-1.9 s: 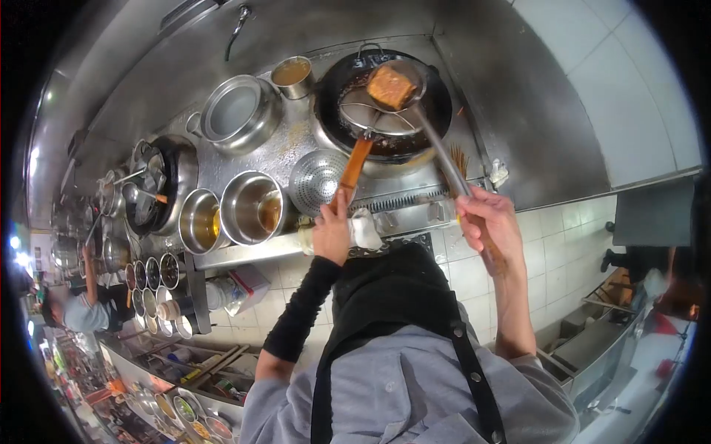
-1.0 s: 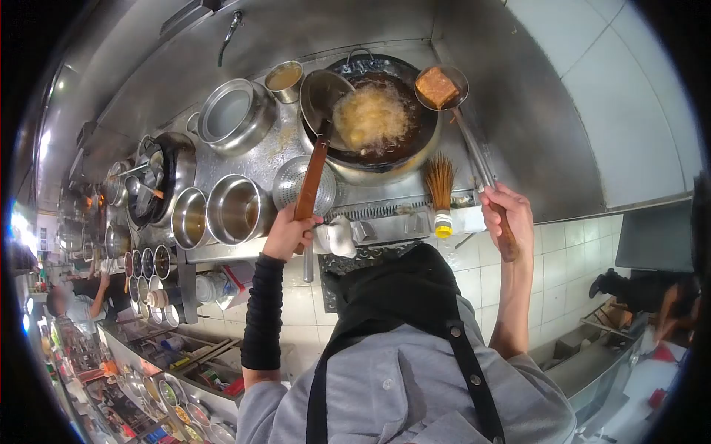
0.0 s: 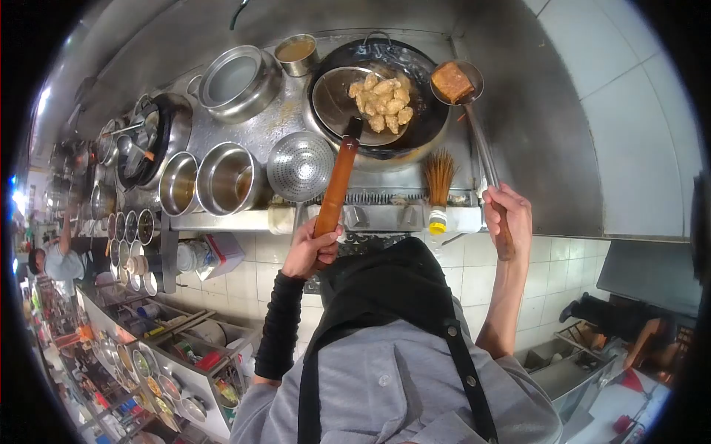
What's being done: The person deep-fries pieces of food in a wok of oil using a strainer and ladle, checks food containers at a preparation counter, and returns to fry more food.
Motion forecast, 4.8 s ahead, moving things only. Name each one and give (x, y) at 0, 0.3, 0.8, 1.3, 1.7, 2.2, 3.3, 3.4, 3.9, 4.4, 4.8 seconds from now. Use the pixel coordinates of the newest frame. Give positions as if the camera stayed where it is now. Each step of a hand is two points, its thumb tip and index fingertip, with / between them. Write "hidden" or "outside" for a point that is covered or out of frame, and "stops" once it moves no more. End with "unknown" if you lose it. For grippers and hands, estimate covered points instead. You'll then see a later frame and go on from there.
mesh strainer with wooden handle: (351, 109) (333, 116) (219, 160) (190, 180) (260, 84) (363, 66) (357, 79) (368, 87) (355, 107) (200, 163) (186, 193)
long steel ladle: (479, 133) (466, 136) (442, 124) (420, 115) (444, 126) (468, 133) (476, 139) (477, 138) (466, 144) (415, 140) (403, 133)
square block of browned pork: (452, 81) (433, 85) (400, 84) (374, 77) (407, 80) (442, 79) (450, 84) (450, 84) (435, 96) (379, 104) (367, 103)
heap of golden fried pieces: (382, 102) (363, 102) (246, 129) (232, 180) (241, 185) stops
few golden fried pieces: hidden (368, 80) (368, 80) (368, 80) (368, 80) (368, 80) (368, 80) (368, 80) (385, 102) (220, 147) (199, 189)
left hand: (337, 235)/(340, 217) (334, 249)/(335, 230) (276, 316)/(269, 297) (266, 319)/(245, 294) (280, 258)/(277, 234) (306, 191)/(313, 168) (338, 194)/(339, 175) (336, 199)/(339, 182) (326, 244)/(328, 226) (246, 312)/(239, 299) (241, 320)/(235, 312)
right hand: (495, 186)/(492, 187) (484, 186)/(481, 187) (470, 175)/(469, 178) (453, 162)/(454, 166) (466, 175)/(465, 178) (481, 183)/(478, 185) (486, 187)/(483, 186) (487, 187)/(484, 186) (477, 187)/(476, 188) (428, 172)/(433, 175) (414, 171)/(415, 174)

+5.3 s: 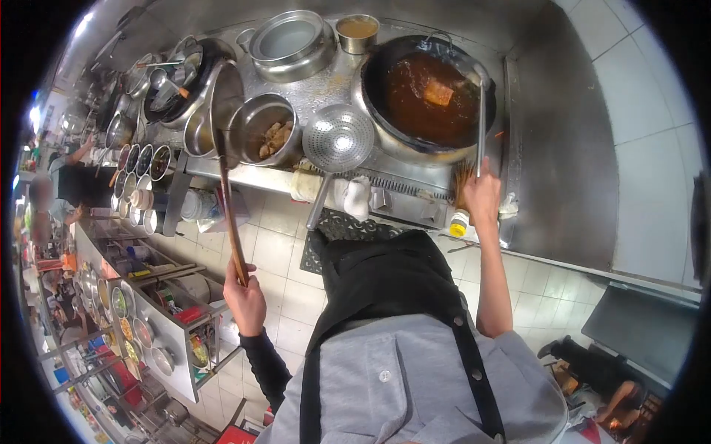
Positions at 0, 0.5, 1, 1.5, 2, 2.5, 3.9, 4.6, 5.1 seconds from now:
mesh strainer with wooden handle: (224, 117) (217, 70) (319, 37) (402, 45) (429, 85) (405, 55) (394, 62) (429, 86) (439, 104)
long steel ladle: (482, 120) (481, 129) (477, 129) (476, 130) (505, 132) (496, 133) (507, 192) (495, 137) (489, 140)
square block of browned pork: (438, 93) (438, 93) (438, 93) (438, 93) (438, 93) (438, 93) (438, 93) (438, 93) (482, 114)
left hand: (251, 278)/(249, 267) (248, 260)/(246, 248) (290, 230)/(293, 206) (333, 191)/(343, 154) (353, 184)/(368, 147) (344, 190)/(353, 153) (351, 191)/(359, 155) (396, 192)/(402, 168) (398, 198)/(405, 178)
right hand: (477, 178)/(484, 162) (484, 187)/(490, 168) (486, 176)/(485, 167) (479, 188)/(487, 170) (492, 209)/(505, 193) (488, 212)/(501, 193) (469, 251)/(470, 255) (488, 203)/(491, 199) (479, 211)/(482, 204)

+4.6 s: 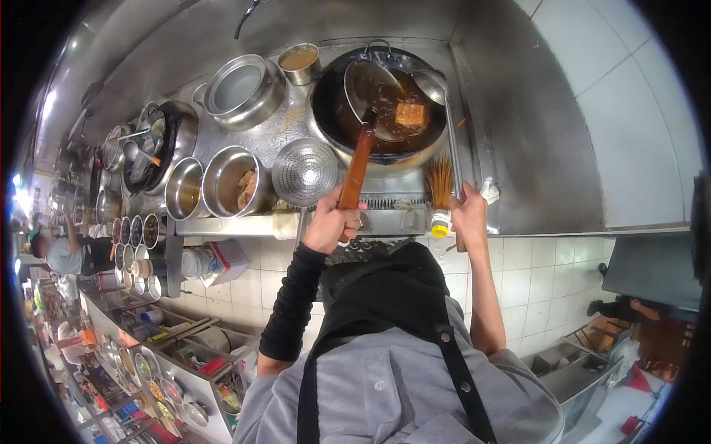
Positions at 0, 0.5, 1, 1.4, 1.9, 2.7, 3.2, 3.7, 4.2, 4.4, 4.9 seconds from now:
mesh strainer with wooden handle: (374, 98) (388, 113) (353, 66) (207, 129) (155, 191) (226, 182) (226, 183) (227, 188) stops
long steel ladle: (450, 129) (443, 134) (407, 131) (308, 159) (256, 186) (463, 198) (457, 212) stops
square block of browned pork: (410, 114) (420, 115) (360, 82) (259, 130) (232, 203) stops
left hand: (356, 216)/(358, 190) (357, 222)/(360, 200) (338, 239)/(334, 199) (250, 297)/(229, 264) (223, 314)/(207, 296) (265, 312)/(263, 300) (285, 319)/(279, 309) (313, 347)/(312, 343) (240, 382)/(242, 377) (201, 385)/(203, 379) (170, 381)/(167, 380)
right hand: (455, 198)/(459, 193) (447, 210)/(449, 201) (413, 196)/(412, 196) (340, 203)/(334, 202) (302, 228)/(296, 215) (451, 261)/(459, 248) (425, 245)/(425, 242) (426, 240)/(423, 235) (418, 253)/(414, 263) (396, 275)/(395, 277) (271, 297)/(269, 298)

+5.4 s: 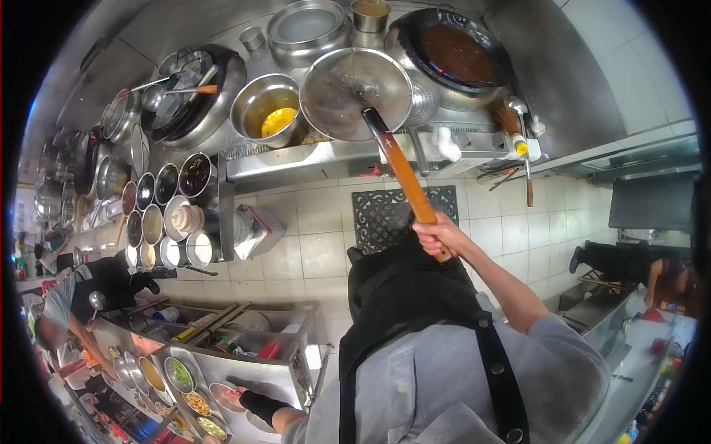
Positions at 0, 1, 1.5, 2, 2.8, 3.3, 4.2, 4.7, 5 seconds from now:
mesh strainer with wooden handle: (358, 97) (451, 54) (432, 54) (430, 70) (440, 64) (449, 48) (441, 41) (441, 36) (449, 29)
small steel bowl of raw meat: (228, 396) (417, 110) hidden hidden (409, 99) stops
metal tongs: (502, 174) (502, 174) (502, 174) (511, 176) (525, 179) (599, 214) (475, 110) (481, 87) (514, 71)
left hand: (227, 385)/(225, 389) (414, 118)/(409, 124) (480, 168)/(473, 159) (467, 184)/(456, 169) (496, 168)/(483, 157) (475, 158)/(466, 146) (473, 163)/(457, 139) (504, 143)/(486, 124) (518, 140)/(498, 122)
right hand: (416, 226)/(424, 230) (525, 183)/(525, 185) (481, 195)/(473, 188) (547, 185)/(545, 193) (532, 176)/(532, 178) (605, 209)/(598, 199) (508, 130)/(508, 127) (515, 103)/(515, 103) (543, 91)/(545, 94)

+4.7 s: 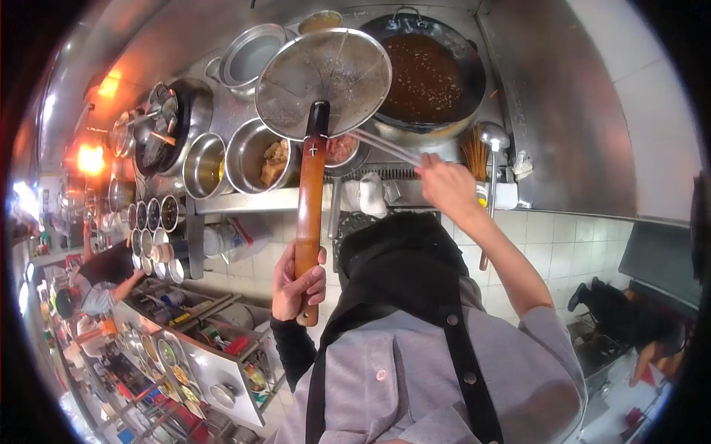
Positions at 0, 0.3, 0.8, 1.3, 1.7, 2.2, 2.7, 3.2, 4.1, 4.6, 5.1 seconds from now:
mesh strainer with wooden handle: (323, 87) (327, 76) (358, 77) (384, 62) (370, 61) (371, 81) (344, 97) (315, 97) (355, 84) (350, 83) (368, 61)
metal tongs: (384, 145) (433, 118) (500, 98) (420, 138) (459, 117) (462, 147) (370, 158) (412, 149) (393, 169) (381, 161) (434, 108)
left hand: (320, 270)/(312, 240) (331, 273)/(322, 240) (354, 259)/(346, 226) (366, 242)/(359, 207) (366, 246)/(358, 212) (375, 249)/(368, 208) (356, 282)/(345, 242) (333, 296)/(321, 257) (360, 267)/(351, 220) (359, 265)/(351, 220) (356, 265)/(348, 215)
right hand: (424, 171)/(430, 167) (472, 153)/(481, 154) (520, 140)/(531, 146) (467, 179)/(471, 173) (494, 151)/(501, 152) (497, 185)/(505, 182) (390, 173)/(391, 168) (443, 177)/(451, 174) (418, 193)/(426, 189) (408, 185)/(416, 182) (451, 129)/(462, 132)

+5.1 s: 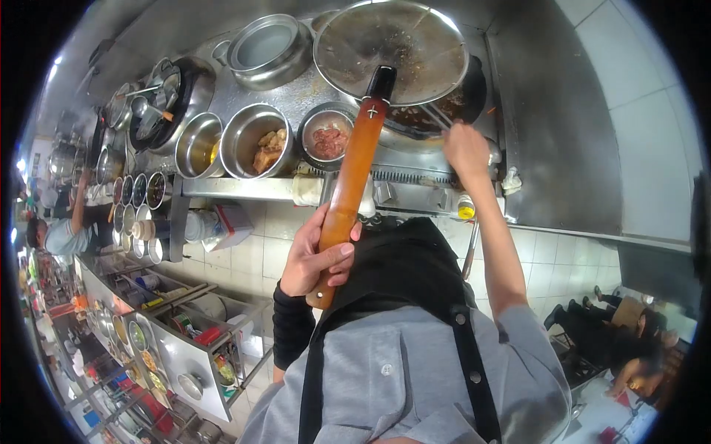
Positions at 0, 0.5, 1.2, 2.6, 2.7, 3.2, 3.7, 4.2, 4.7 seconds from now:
mesh strainer with wooden handle: (390, 55) (383, 73) (384, 53) (394, 67) (390, 66) (360, 62) (347, 78) stops
metal tongs: (437, 114) (380, 170) (390, 152) (342, 146) (345, 147) (446, 146) (440, 159) (331, 146) (334, 147)
left hand: (352, 250)/(348, 201) (359, 238)/(359, 198) (356, 223)/(357, 181) (363, 236)/(363, 194) (360, 238)/(360, 193) (322, 266)/(318, 219) (314, 276)/(313, 230) (332, 271)/(329, 224) (329, 275)/(325, 228)
right hand: (451, 135)/(461, 139) (409, 192)/(414, 190) (421, 183)/(429, 183) (374, 177)/(376, 171) (380, 178)/(383, 172) (464, 178)/(472, 181) (455, 192)/(468, 194) (369, 173)/(369, 170) (365, 177)/(367, 178)

